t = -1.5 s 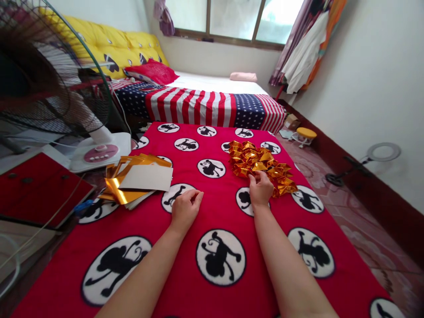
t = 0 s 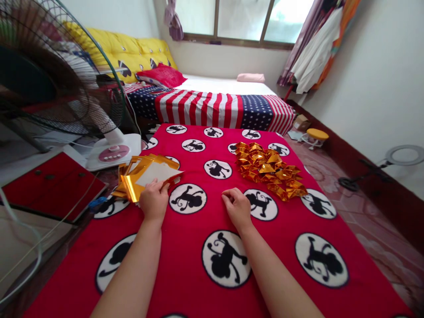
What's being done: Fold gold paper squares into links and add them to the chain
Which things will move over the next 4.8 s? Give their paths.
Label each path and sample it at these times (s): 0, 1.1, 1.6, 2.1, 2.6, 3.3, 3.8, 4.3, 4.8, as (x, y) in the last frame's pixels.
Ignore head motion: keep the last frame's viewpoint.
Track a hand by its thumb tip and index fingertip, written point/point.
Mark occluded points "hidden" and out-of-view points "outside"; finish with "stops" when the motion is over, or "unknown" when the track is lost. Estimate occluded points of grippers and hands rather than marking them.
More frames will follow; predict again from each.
gold paper square with white back: (166, 181) (166, 183) (153, 168) (209, 190) (210, 195) (212, 194) (214, 200) stops
gold paper square with white back: hidden (175, 187) (164, 176) stops
left hand: (167, 184)/(168, 183) (160, 181)/(163, 185) (160, 179)/(160, 170) (214, 208)/(221, 206) (207, 202)/(213, 203) (211, 202)/(213, 199) (211, 205)/(212, 204) (208, 197)/(205, 202) (209, 201)/(204, 200)
right hand: (225, 195)/(222, 197) (225, 195)/(222, 197) (225, 195)/(222, 196) (232, 199)/(228, 183) (221, 206)/(218, 206) (221, 202)/(219, 203) (220, 205)/(217, 207) (220, 198)/(225, 203) (222, 200)/(223, 200)

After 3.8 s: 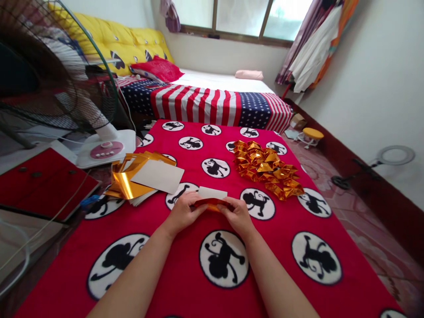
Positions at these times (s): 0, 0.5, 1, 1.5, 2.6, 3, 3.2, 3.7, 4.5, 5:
left hand: (209, 204)/(210, 204) (206, 196)/(203, 201) (206, 200)/(202, 199) (203, 193)/(203, 191) (201, 191)/(201, 194) stops
right hand: (218, 205)/(215, 206) (218, 197)/(223, 202) (220, 199)/(221, 199) (216, 198)/(219, 200) (221, 192)/(221, 200) (221, 192)/(220, 199) (222, 192)/(220, 199) stops

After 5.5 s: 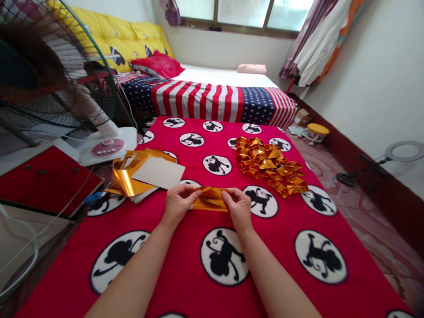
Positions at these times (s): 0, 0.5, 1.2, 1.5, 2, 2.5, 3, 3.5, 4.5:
left hand: (202, 191)/(198, 191) (202, 192)/(197, 185) (201, 190)/(196, 180) (200, 191)/(195, 180) (200, 191)/(195, 179) (197, 192)/(201, 182) (198, 193)/(204, 192) (205, 205)/(205, 196) (202, 204)/(204, 195)
right hand: (222, 192)/(222, 194) (223, 191)/(223, 195) (223, 191)/(222, 196) (222, 191)/(221, 195) (222, 191)/(221, 196) (219, 192)/(218, 198) (220, 193)/(221, 190) (214, 197)/(217, 195) (188, 231)/(208, 197)

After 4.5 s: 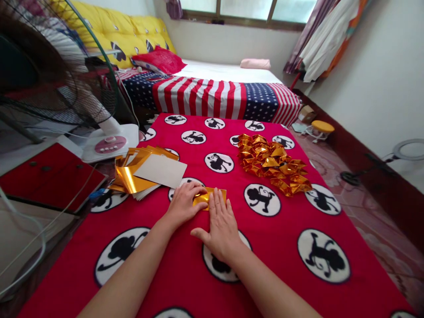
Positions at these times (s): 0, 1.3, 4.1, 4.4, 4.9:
right hand: (190, 229)/(210, 195) (207, 227)/(220, 197) (166, 229)/(192, 185) (192, 226)/(207, 194) (218, 205)/(226, 186)

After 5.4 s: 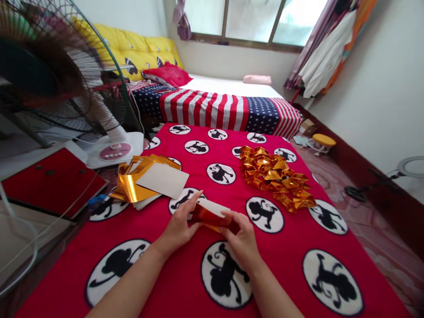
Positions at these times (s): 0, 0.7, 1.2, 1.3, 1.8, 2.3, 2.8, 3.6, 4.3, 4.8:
left hand: (203, 220)/(203, 194) (197, 223)/(206, 225) (201, 223)/(204, 223) (201, 221)/(202, 224) (200, 220)/(199, 226) (199, 220)/(196, 226) (197, 217)/(192, 225) (198, 215)/(192, 223) (197, 214)/(193, 223) (199, 216)/(198, 221)
right hand: (223, 225)/(223, 213) (227, 231)/(219, 228) (224, 224)/(220, 226) (224, 223)/(222, 226) (222, 224)/(222, 231) (224, 223)/(226, 228) stops

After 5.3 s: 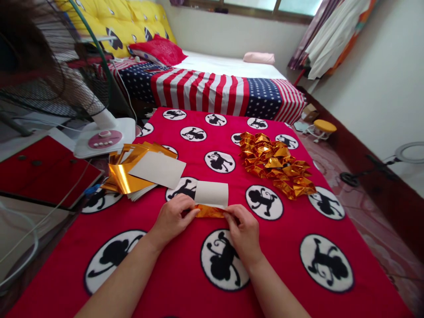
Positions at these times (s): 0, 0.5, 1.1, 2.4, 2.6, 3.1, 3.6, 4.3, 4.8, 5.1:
gold paper square with white back: (211, 200) (212, 199) (211, 198) (211, 199) (212, 200) (212, 199) (211, 199) (211, 198) (212, 200) (215, 192)
left hand: (197, 208)/(196, 212) (197, 207)/(193, 212) (197, 205)/(192, 212) (205, 209)/(202, 206) (205, 209)/(202, 205) (197, 203)/(199, 203) (200, 208)/(202, 206) (229, 244)/(231, 207) (219, 236)/(218, 203) (221, 223)/(220, 195)
right hand: (228, 213)/(223, 213) (228, 210)/(227, 211) (228, 211)/(228, 213) (228, 210)/(225, 211) (219, 213)/(218, 206) (171, 233)/(198, 194) (197, 241)/(212, 204) (214, 237)/(221, 205) (229, 201)/(231, 188) (226, 183)/(227, 174)

